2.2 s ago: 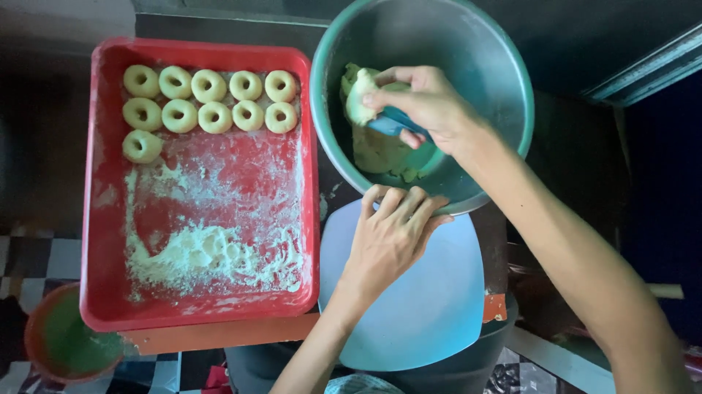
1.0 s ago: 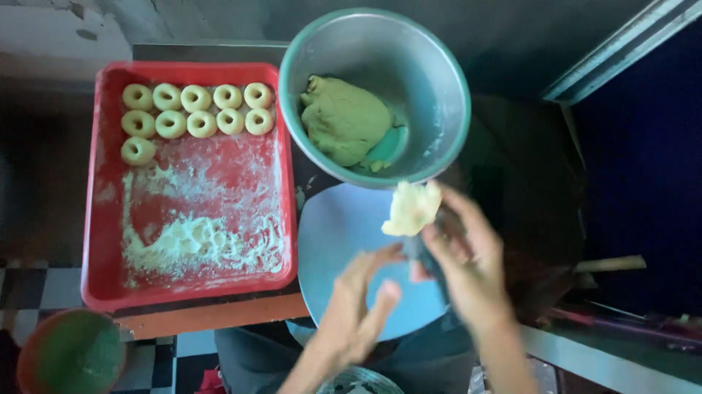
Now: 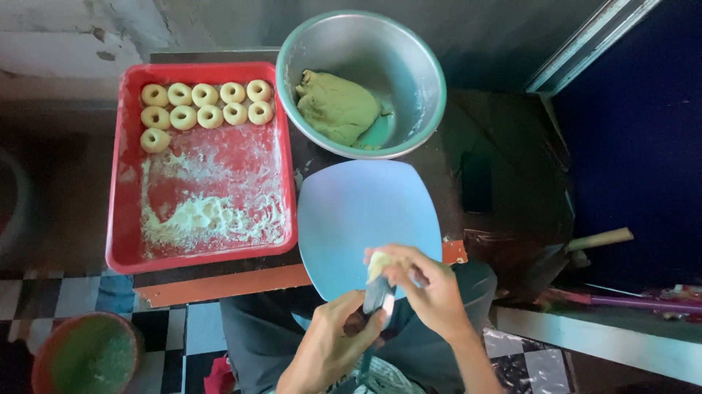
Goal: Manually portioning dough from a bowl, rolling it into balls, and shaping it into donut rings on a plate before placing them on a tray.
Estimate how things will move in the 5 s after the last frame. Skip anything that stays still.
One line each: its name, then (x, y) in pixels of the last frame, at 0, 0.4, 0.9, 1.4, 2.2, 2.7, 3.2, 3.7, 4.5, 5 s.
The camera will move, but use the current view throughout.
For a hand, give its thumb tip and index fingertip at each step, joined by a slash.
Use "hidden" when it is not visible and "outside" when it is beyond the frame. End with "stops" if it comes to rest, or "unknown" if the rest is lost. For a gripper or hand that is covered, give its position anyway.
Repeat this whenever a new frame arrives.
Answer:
blue spatula: (375, 304) (345, 303) (333, 296) (342, 280) (352, 106) (336, 112) (335, 109) (332, 115) (332, 104) (343, 89)
small piece of dough: (380, 264) (399, 241) (389, 256) (373, 236) stops
left hand: (384, 313)/(377, 321) (353, 309)/(346, 317) (341, 301)/(342, 292) (343, 271)/(343, 277) (378, 150)/(365, 140) (376, 147)/(367, 148) (377, 149)/(368, 149) (374, 145)/(366, 148) stops
right hand: (390, 269)/(382, 257) (411, 231)/(394, 234) (388, 226)/(375, 225) (362, 243)/(362, 227) (324, 88)/(330, 87) (319, 98)/(320, 95) (318, 102)/(321, 98) (305, 100)/(313, 98) (296, 88)/(304, 93) (305, 72)/(308, 71)

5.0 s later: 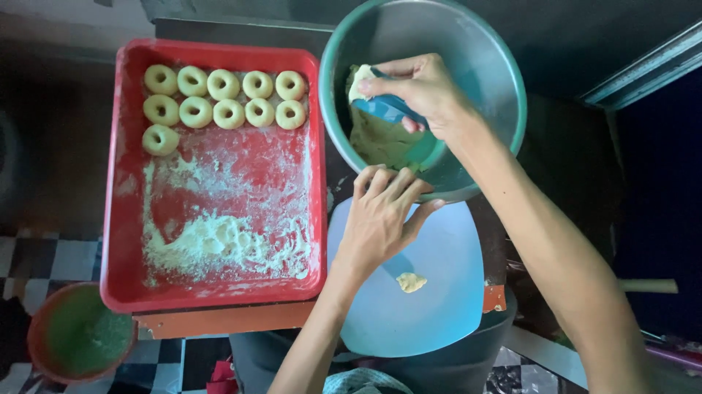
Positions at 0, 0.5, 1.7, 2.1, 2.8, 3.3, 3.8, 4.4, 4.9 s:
blue spatula: (399, 111) (487, 205) (509, 350) (500, 212) (412, 150) stops
small piece of dough: (411, 282) (411, 282) (418, 287) (407, 281) (414, 328) (408, 356) (381, 338) (397, 316) (405, 321)
small piece of dough: (361, 83) (450, 130) hidden hidden hidden hidden hidden hidden hidden
left hand: (443, 200)/(422, 194) (444, 215)/(429, 184) (428, 309)/(433, 305) (390, 308)/(429, 284) (417, 361)/(422, 347) outside/(424, 360) (390, 358)/(397, 331) (412, 341)/(403, 298) (415, 330)/(425, 317)
right hand: (357, 88)/(359, 83) (462, 151)/(448, 118) (522, 349)/(511, 318) (510, 198)/(503, 158) (511, 254)/(504, 206) (503, 331)/(493, 324) (496, 207)/(538, 201) (548, 227)/(570, 225) (420, 335)/(416, 305)

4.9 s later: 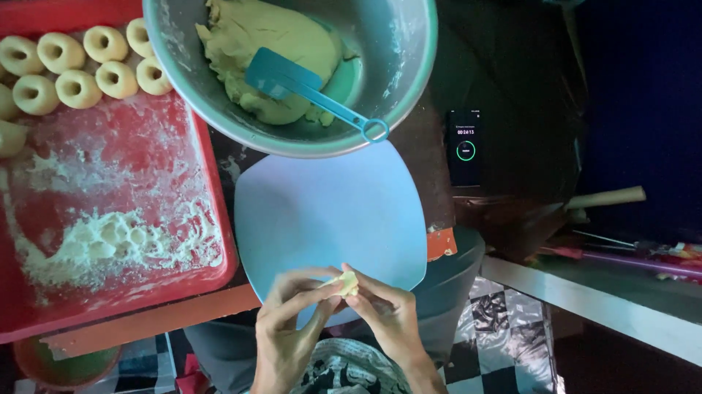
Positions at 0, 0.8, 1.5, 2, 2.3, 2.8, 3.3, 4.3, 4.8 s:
small piece of dough: (343, 285) (330, 280) (325, 294) (316, 342) (312, 352) (319, 361) (329, 355) (327, 360) (325, 365)
left hand: (334, 298)/(342, 283) (322, 290)/(313, 255) (314, 297)/(315, 273) (307, 337)/(312, 318) (304, 355)/(307, 319) (306, 365)/(313, 328) (321, 374)/(317, 336) (318, 372)/(326, 353) (315, 375)/(313, 354)
right hand: (350, 299)/(349, 266) (341, 297)/(343, 254) (329, 314)/(332, 295) (320, 376)/(318, 355) (308, 388)/(311, 382) (320, 386)/(320, 359) (340, 371)/(347, 365) (331, 371)/(335, 354) (324, 380)/(324, 379)

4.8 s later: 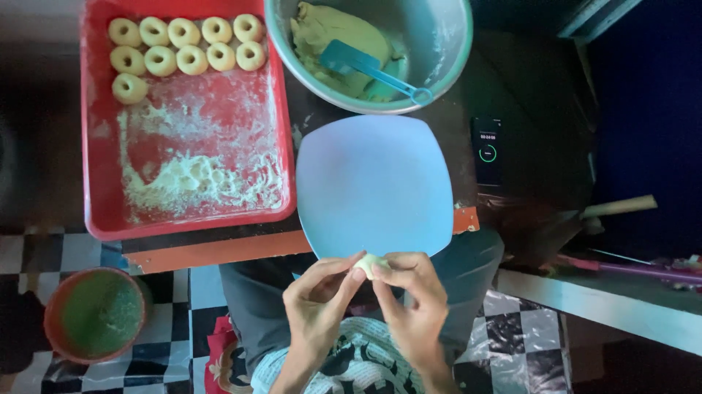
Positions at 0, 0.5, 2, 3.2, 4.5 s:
blue spatula: (369, 69) (369, 69) (349, 57) (329, 36) (353, 41)
small piece of dough: (371, 265) (370, 260) (332, 243) (314, 100) (318, 102)
left hand: (361, 274)/(360, 259) (356, 268)/(359, 248) (314, 226)/(341, 235) (333, 76)/(267, 48) (333, 79)/(270, 53)
right hand: (369, 276)/(371, 269) (369, 274)/(375, 270) (351, 68)/(374, 52) (314, 20)/(319, 17) (299, 27)/(306, 6)

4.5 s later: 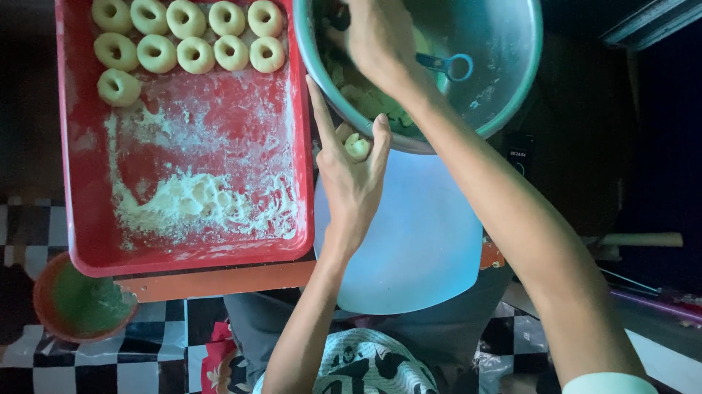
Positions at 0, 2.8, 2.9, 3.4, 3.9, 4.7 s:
blue spatula: (395, 53) hidden (443, 110) (392, 298) (391, 317) (409, 69)
small piece of dough: (358, 146) (360, 152) (358, 190) (369, 290) (366, 302) (356, 295)
left hand: (379, 119)/(304, 81) (378, 137)/(309, 99) (352, 181)/(319, 138) (374, 309)/(366, 267) (370, 322)/(367, 279) (351, 300)/(367, 275)

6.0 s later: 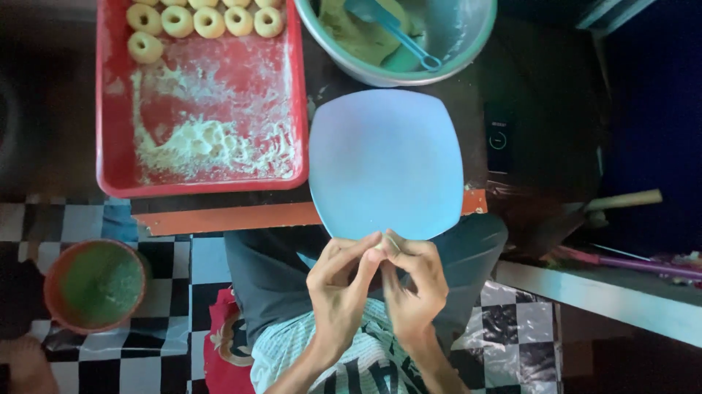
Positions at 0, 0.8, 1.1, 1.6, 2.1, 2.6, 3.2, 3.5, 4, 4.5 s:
small piece of dough: (383, 246) (374, 238) (370, 240) (374, 238) (387, 260) (367, 238) (378, 199) (376, 196) hidden hidden
left hand: (376, 254)/(378, 235) (374, 255)/(359, 233) (360, 243)/(356, 228) (373, 254)/(378, 250) (373, 256)/(388, 244) (367, 235)/(370, 220) (380, 247)/(378, 228) (380, 248)/(375, 237) (387, 243)/(379, 226) (383, 245)/(381, 232)
right hand: (379, 253)/(384, 240) (377, 257)/(382, 255) (378, 267)/(390, 257) (388, 265)/(388, 229) (386, 286)/(383, 243) (351, 263)/(358, 219) (400, 210)/(363, 184) (369, 220)/(371, 183) (334, 157)/(347, 107) (343, 184)/(351, 135)

